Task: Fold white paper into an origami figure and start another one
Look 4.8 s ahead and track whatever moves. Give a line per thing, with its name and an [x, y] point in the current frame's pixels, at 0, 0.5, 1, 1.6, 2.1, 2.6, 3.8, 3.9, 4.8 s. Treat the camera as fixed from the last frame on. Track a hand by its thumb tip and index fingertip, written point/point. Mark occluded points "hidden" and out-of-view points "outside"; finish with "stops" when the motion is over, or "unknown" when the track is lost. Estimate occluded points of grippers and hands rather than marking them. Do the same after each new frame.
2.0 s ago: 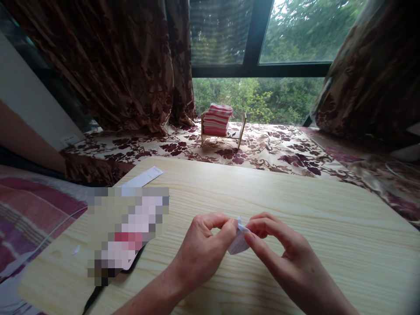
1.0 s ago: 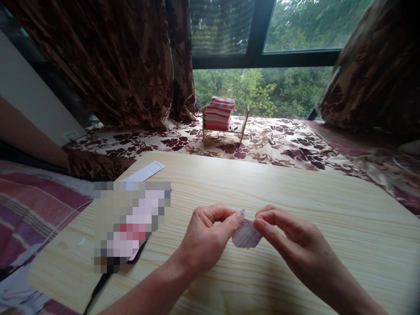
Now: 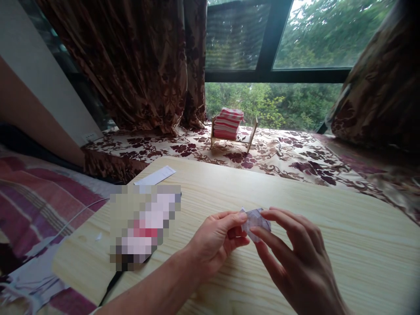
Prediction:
white origami figure: [256, 221] [257, 221] [258, 221] [262, 220] [262, 220] [263, 222] [262, 217] [263, 217] [267, 230]
left hand: [252, 217]/[251, 219] [254, 217]/[253, 221] [258, 220]/[256, 225] [259, 224]/[261, 240] [254, 222]/[257, 245] [258, 227]/[260, 246] [257, 225]/[254, 240] [258, 226]/[256, 240] [261, 233]/[263, 248]
right hand: [262, 235]/[254, 230] [262, 235]/[252, 230] [263, 235]/[256, 232] [268, 231]/[265, 231] [269, 230]/[266, 230] [269, 231]/[267, 232] [273, 218]/[263, 228] [269, 221]/[264, 234] [269, 226]/[263, 234]

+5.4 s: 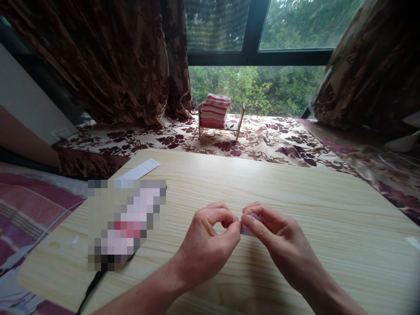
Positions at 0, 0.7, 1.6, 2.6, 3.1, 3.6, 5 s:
white origami figure: [245, 228] [248, 231] [244, 209] [248, 209] [246, 209] [243, 210] [250, 208]
left hand: [242, 223]/[242, 242] [246, 224]/[253, 237] [248, 219]/[249, 229] [247, 222]/[241, 214] [243, 218]/[241, 199] [239, 208]/[238, 202] [242, 213]/[248, 214]
right hand: [245, 216]/[244, 229] [247, 215]/[247, 228] [244, 216]/[237, 219] [258, 202]/[253, 209] [258, 201]/[252, 205] [251, 226]/[246, 195] [258, 213]/[250, 204]

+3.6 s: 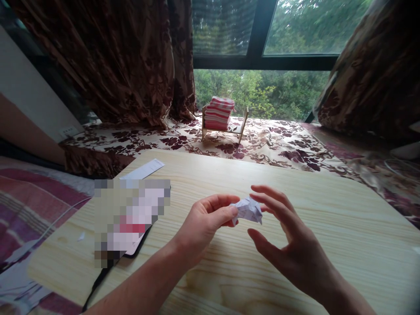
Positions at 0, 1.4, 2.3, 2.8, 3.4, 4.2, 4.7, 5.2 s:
white origami figure: [248, 211] [254, 209] [252, 213] [258, 205] [253, 213] [343, 197] [391, 213] [371, 210]
left hand: [244, 209]/[243, 203] [247, 214]/[252, 216] [243, 213]/[246, 217] [238, 208]/[242, 210] [239, 207]/[238, 216] [239, 200]/[237, 203] [243, 210]/[242, 216] [247, 211]/[243, 215]
right hand: [256, 227]/[252, 196] [263, 215]/[255, 205] [257, 216]/[250, 209] [260, 210]/[257, 205] [262, 218]/[254, 199] [348, 197]/[344, 208] [406, 210]/[411, 228] [396, 209]/[385, 207]

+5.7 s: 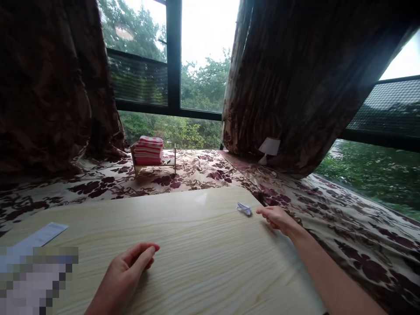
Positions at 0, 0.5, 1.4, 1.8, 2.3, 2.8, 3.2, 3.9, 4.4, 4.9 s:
stack of white paper slips: [36, 241] [36, 241] [35, 245] [21, 243] [142, 275] [134, 292] [130, 294] [125, 291] [132, 280] [138, 290]
white paper slip: hidden hidden hidden hidden hidden hidden hidden [142, 270] [175, 252] [168, 286]
left hand: [158, 246]/[157, 250] [114, 260]/[123, 258] [25, 257]/[27, 249] [27, 243]/[28, 237] [139, 278]/[158, 256] [139, 254]/[164, 274] [146, 266]/[158, 271] [136, 257]/[157, 266] [129, 251]/[149, 255] [146, 255]/[161, 270]
right hand: [255, 208]/[255, 208] [182, 234]/[185, 241] [148, 265]/[152, 272] [149, 265]/[151, 272] [155, 239]/[157, 235] [157, 245]/[156, 235] [155, 251]/[148, 241] [154, 255]/[150, 257] [180, 229]/[180, 230] [156, 256]/[148, 241]

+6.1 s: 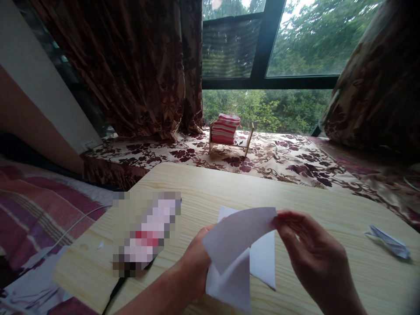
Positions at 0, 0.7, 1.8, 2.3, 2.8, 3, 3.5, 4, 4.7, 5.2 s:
stack of white paper slips: [230, 282] [230, 257] [243, 256] [242, 255] [236, 250] [222, 256] [228, 240] [241, 256] [238, 257] [222, 281]
white paper slip: [238, 234] [266, 265] stops
white paper slip: hidden hidden hidden hidden [241, 270] [250, 226] [279, 295] stops
white paper slip: hidden hidden hidden hidden hidden hidden hidden hidden [242, 266] [247, 236]
left hand: [232, 219]/[244, 234] [238, 224]/[236, 234] [250, 230]/[253, 245] [247, 227]/[257, 243] [241, 221]/[255, 237] [230, 212]/[242, 217] [224, 209]/[248, 231] [242, 223]/[265, 245] [244, 225]/[262, 247] [247, 238]/[257, 242]
right hand: [278, 223]/[276, 218] [259, 230]/[253, 220] [268, 236]/[260, 209] [269, 236]/[259, 215] [276, 234]/[276, 234] [297, 223]/[299, 221] [275, 224]/[269, 202] [267, 236]/[257, 210] [272, 233]/[270, 234] [293, 218]/[294, 216]

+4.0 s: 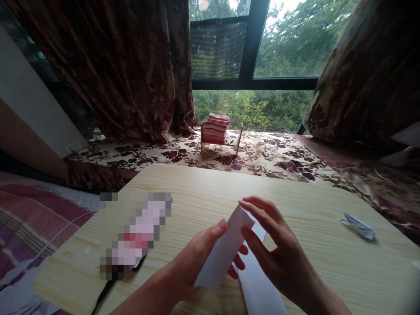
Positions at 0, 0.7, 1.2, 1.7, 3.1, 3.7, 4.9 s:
stack of white paper slips: [225, 249] [223, 250] [208, 274] [212, 246] [219, 263] [218, 264] [222, 256]
white paper slip: hidden [224, 257] [230, 229] [268, 267] [249, 288] stops
left hand: [226, 218]/[249, 237] [228, 219]/[246, 239] [231, 231]/[242, 235] [225, 219]/[225, 232] [210, 212]/[249, 254] [210, 213]/[246, 256] [233, 228]/[236, 238]
right hand: [249, 228]/[239, 204] [254, 225]/[251, 226] [272, 210]/[273, 208] [267, 209]/[265, 209] [236, 236]/[224, 216] [238, 238]/[225, 222] [249, 219]/[249, 221]

